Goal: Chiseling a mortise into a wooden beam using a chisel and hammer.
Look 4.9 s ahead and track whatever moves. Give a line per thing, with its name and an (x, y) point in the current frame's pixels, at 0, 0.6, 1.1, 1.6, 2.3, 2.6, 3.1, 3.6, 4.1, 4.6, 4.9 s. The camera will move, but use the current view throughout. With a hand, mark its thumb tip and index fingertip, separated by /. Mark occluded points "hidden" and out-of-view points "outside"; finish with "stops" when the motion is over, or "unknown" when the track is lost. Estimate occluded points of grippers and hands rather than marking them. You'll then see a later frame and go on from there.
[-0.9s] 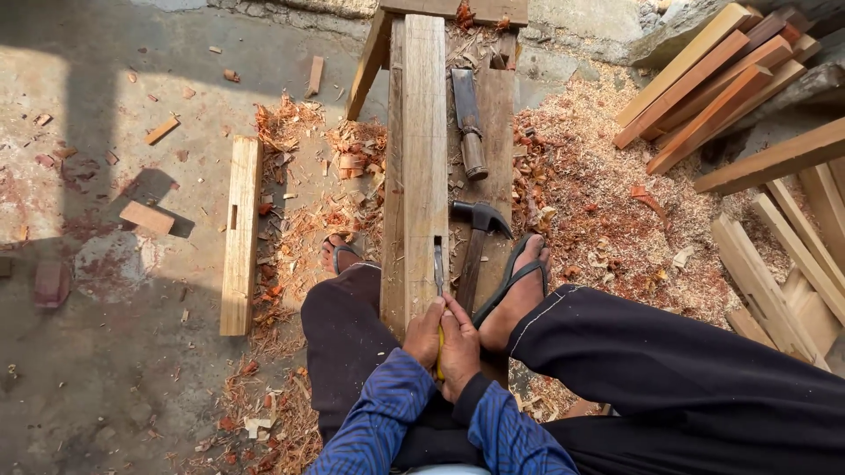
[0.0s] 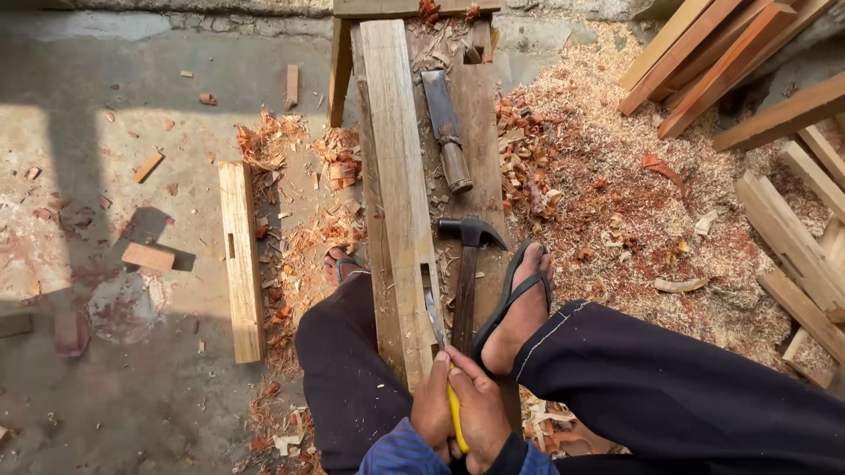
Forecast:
yellow-handled chisel: (446, 367) (443, 360) (443, 353) (441, 364) (440, 364) (441, 366) (441, 355) (444, 349) (440, 343) (440, 348) (444, 369)
left hand: (436, 355)/(463, 370) (435, 342)/(459, 377) (433, 340)/(453, 360) (432, 341)/(454, 365) (437, 345)/(456, 371) (438, 342)/(453, 382) (438, 331)/(456, 350) (439, 327)/(459, 337) (433, 323)/(460, 343) (437, 322)/(454, 342) (433, 344)/(457, 362)
right hand: (454, 354)/(444, 337) (449, 354)/(439, 335) (447, 355)/(436, 337) (449, 368)/(440, 345) (446, 366)/(442, 343) (450, 371)/(442, 347) (443, 361)/(439, 340) (443, 369)/(441, 341) (446, 366)/(440, 341) (445, 361)/(440, 337) (451, 371)/(440, 348)

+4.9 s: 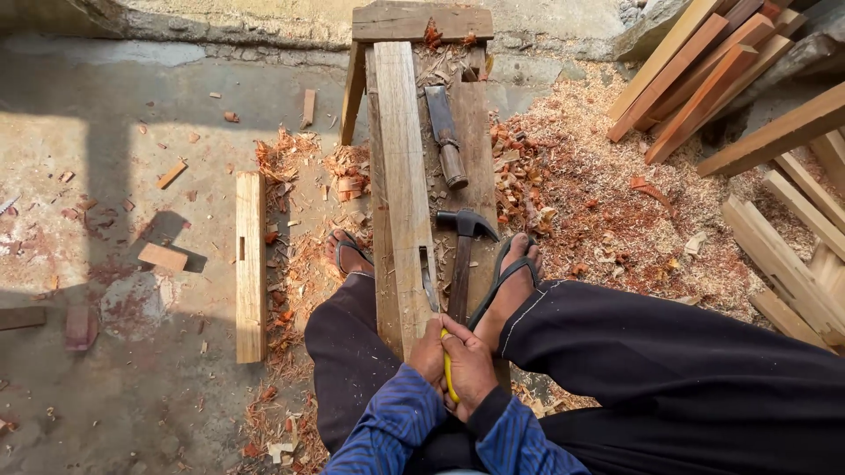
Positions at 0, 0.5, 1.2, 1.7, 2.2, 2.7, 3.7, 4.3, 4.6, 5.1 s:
yellow-handled chisel: (441, 336) (440, 325) (453, 333) (517, 308) (485, 361) (472, 387) (437, 283) (454, 278) (450, 284) (438, 282)
left hand: (431, 315)/(454, 337) (433, 300)/(447, 328) (445, 327)/(470, 351) (474, 414)/(480, 376) (442, 334)/(455, 277) (504, 384)/(509, 356) (451, 287)/(439, 248) (462, 288)/(456, 256) (458, 294)/(455, 251) (445, 295)/(431, 278)
right hand: (446, 332)/(437, 314) (446, 313)/(440, 294) (457, 349)/(456, 327) (515, 331)/(521, 311) (497, 395)/(499, 361) (479, 431)/(484, 386) (423, 205)/(430, 237) (465, 198)/(460, 234) (457, 222)/(453, 253) (423, 210)/(428, 241)

